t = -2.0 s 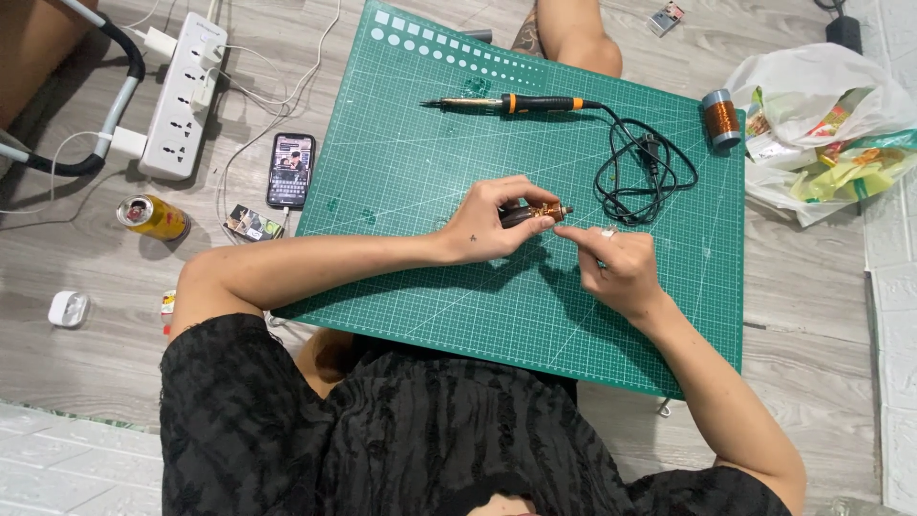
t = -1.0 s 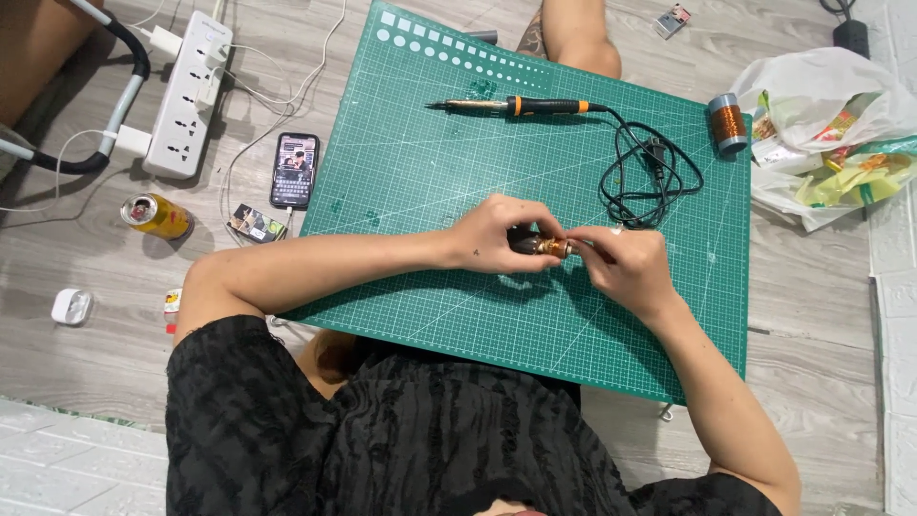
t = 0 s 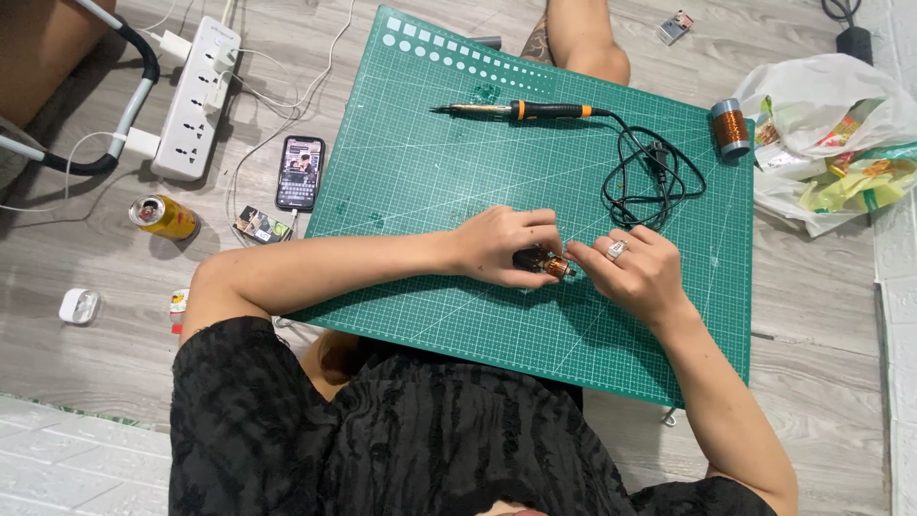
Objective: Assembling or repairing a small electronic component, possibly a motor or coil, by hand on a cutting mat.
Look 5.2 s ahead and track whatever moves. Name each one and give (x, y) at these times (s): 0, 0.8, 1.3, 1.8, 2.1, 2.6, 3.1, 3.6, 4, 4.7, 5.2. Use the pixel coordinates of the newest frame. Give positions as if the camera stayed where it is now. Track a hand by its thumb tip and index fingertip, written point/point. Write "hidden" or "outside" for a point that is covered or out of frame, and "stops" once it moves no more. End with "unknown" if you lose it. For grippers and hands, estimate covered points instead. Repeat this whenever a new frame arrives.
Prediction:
copper-wound motor armature: (542, 262) (539, 259) (542, 258) (537, 239) (537, 230) (533, 223) (532, 222) (530, 215) (524, 201) (516, 207) (513, 202)
left hand: (554, 278)/(553, 251) (552, 275)/(555, 248) (547, 263)/(550, 244) (549, 248)/(553, 230) (555, 242)/(555, 221) (557, 238)/(557, 222) (557, 230)/(559, 226) (557, 225)/(559, 221) (548, 193)/(549, 211) (535, 170)/(546, 196) (530, 159)/(546, 181)
right hand: (577, 245)/(579, 246) (569, 250)/(576, 252) (562, 250)/(570, 252) (569, 241)/(568, 244) (569, 241)/(565, 245) (572, 241)/(562, 240) (571, 244)/(562, 242) (576, 239)/(568, 236) (584, 228)/(579, 221) (603, 217)/(588, 208) (601, 222)/(584, 211)

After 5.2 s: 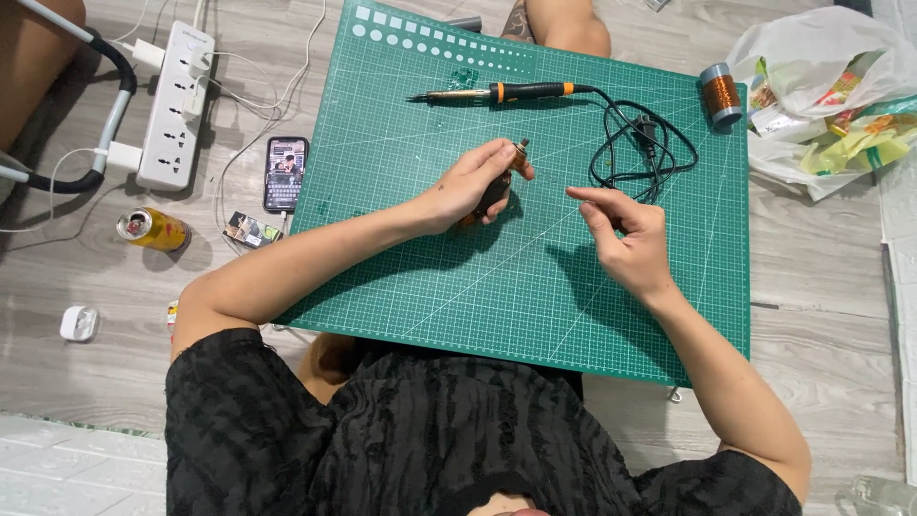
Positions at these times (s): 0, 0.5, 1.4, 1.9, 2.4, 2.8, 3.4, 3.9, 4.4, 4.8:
copper-wound motor armature: (496, 188) (499, 197) (500, 203) (505, 225) (507, 221) (505, 211) (505, 216) (504, 222) (494, 196) (499, 200)
left hand: (509, 141)/(529, 163) (513, 147)/(533, 174) (515, 153)/(537, 182) (525, 176)/(542, 205) (521, 171)/(540, 201) (521, 170)/(539, 196) (523, 181)/(534, 213) (526, 187)/(534, 219) (519, 166)/(533, 190) (525, 171)/(531, 196)
right hand: (586, 201)/(567, 191) (566, 211)/(561, 182) (592, 192)/(591, 188) (593, 194)/(588, 194) (588, 195)/(582, 194) (590, 208)/(591, 208) (624, 227)/(623, 239) (675, 223)/(664, 230) (680, 241)/(693, 254) (714, 212)/(703, 218)

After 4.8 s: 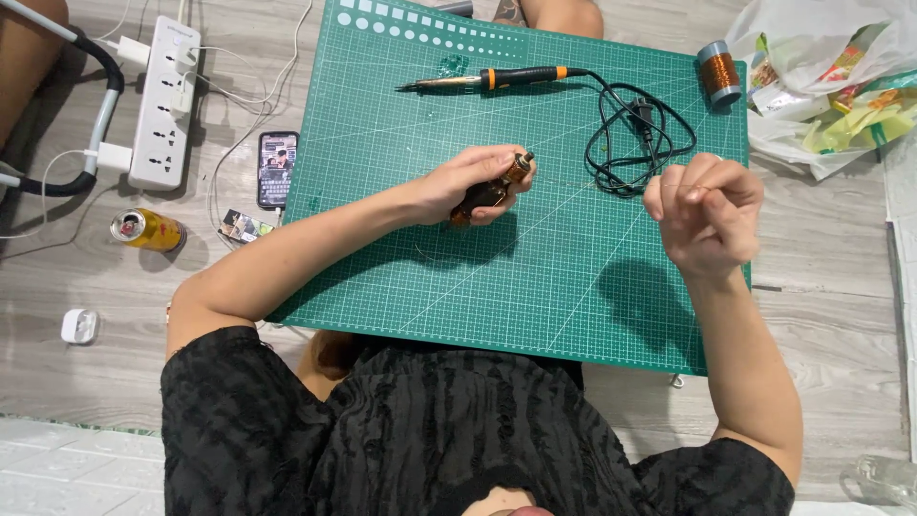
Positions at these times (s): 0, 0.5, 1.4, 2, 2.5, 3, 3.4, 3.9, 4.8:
copper-wound motor armature: (489, 191) (499, 193) (495, 193) (460, 140) (476, 163) (511, 181) (509, 173) (498, 176) (487, 176)
left hand: (514, 159)/(521, 185) (511, 164)/(525, 190) (504, 162)/(521, 190) (469, 93)/(488, 115) (489, 118)/(512, 143) (513, 166)/(524, 189) (509, 159)/(521, 184) (506, 144)/(519, 168) (497, 137)/(507, 161)
right hand: (709, 196)/(698, 202) (652, 154)/(640, 158) (584, 203)/(592, 168) (596, 233)/(611, 237) (691, 185)/(678, 178) (678, 154)/(696, 103) (649, 158)/(657, 131) (638, 164)/(645, 168) (609, 207)/(588, 181)

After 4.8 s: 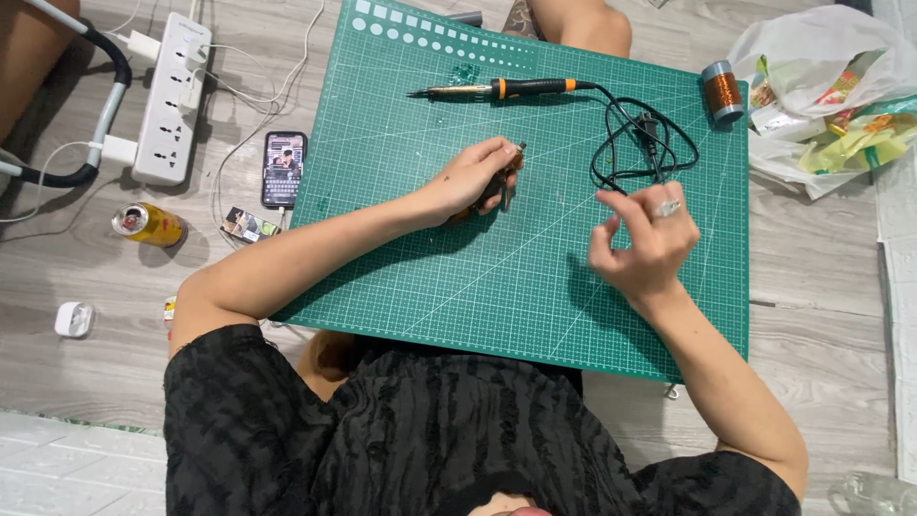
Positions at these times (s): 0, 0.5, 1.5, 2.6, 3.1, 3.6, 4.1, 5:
copper-wound motor armature: (496, 182) (511, 187) (516, 196) (524, 211) (527, 239) (526, 231) (532, 230) (523, 216)
left hand: (508, 145)/(517, 168) (522, 166)/(525, 188) (526, 176)/(529, 199) (541, 221)/(538, 207) (543, 250)/(543, 235) (543, 244)/(542, 220) (541, 245)/(542, 231) (539, 223)/(540, 208)
right hand: (617, 217)/(597, 191) (599, 229)/(583, 213) (556, 209)/(536, 202) (558, 224)/(539, 219) (558, 226)/(550, 218) (559, 219)/(556, 214) (559, 208)/(555, 215) (555, 218)/(552, 218)

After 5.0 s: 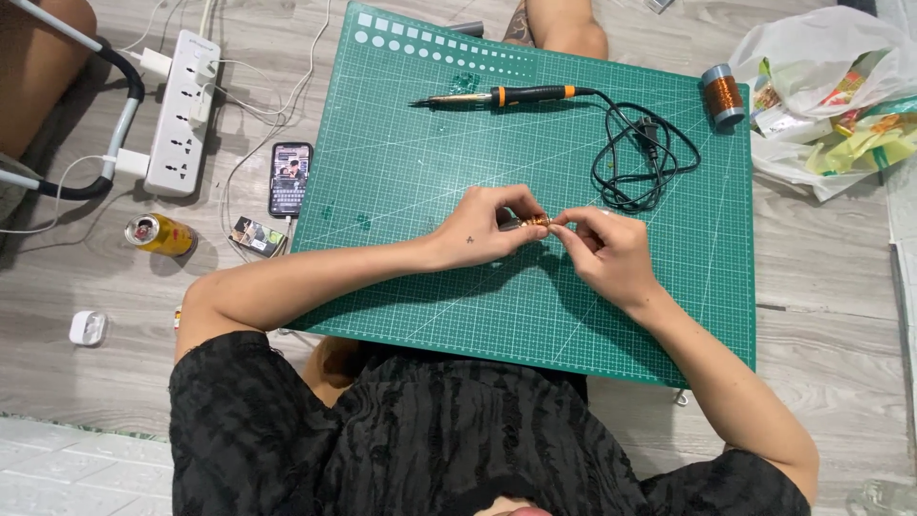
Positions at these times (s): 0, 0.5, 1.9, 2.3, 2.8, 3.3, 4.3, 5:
copper-wound motor armature: (526, 224) (523, 219) (528, 223) (525, 219) (524, 213) stops
left hand: (542, 231)/(543, 216) (541, 232)/(543, 207) (539, 237)/(548, 205) (538, 232)/(545, 207) (537, 228)/(542, 201) (538, 206)/(543, 198) stops

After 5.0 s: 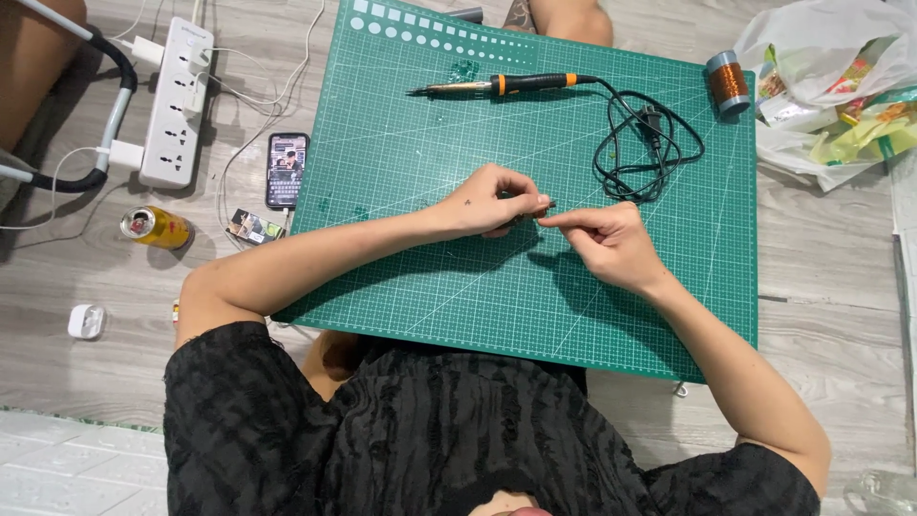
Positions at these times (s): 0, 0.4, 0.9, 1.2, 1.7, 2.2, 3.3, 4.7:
copper-wound motor armature: (516, 201) (518, 204) (520, 205) (518, 211) (526, 227) (522, 235) (528, 215) (532, 207)
left hand: (540, 196)/(535, 218) (536, 188)/(537, 196) (535, 193)/(534, 193) (538, 221)/(538, 207) (536, 246)/(536, 214) (531, 260)/(537, 225) (542, 226)/(538, 203) (535, 216)/(549, 189)
right hand: (570, 226)/(544, 225) (569, 221)/(543, 217) (562, 219)/(546, 213) (560, 224)/(541, 210) (555, 228)/(538, 215) (554, 225)/(532, 219) (556, 218)/(542, 200) (558, 214)/(547, 199)

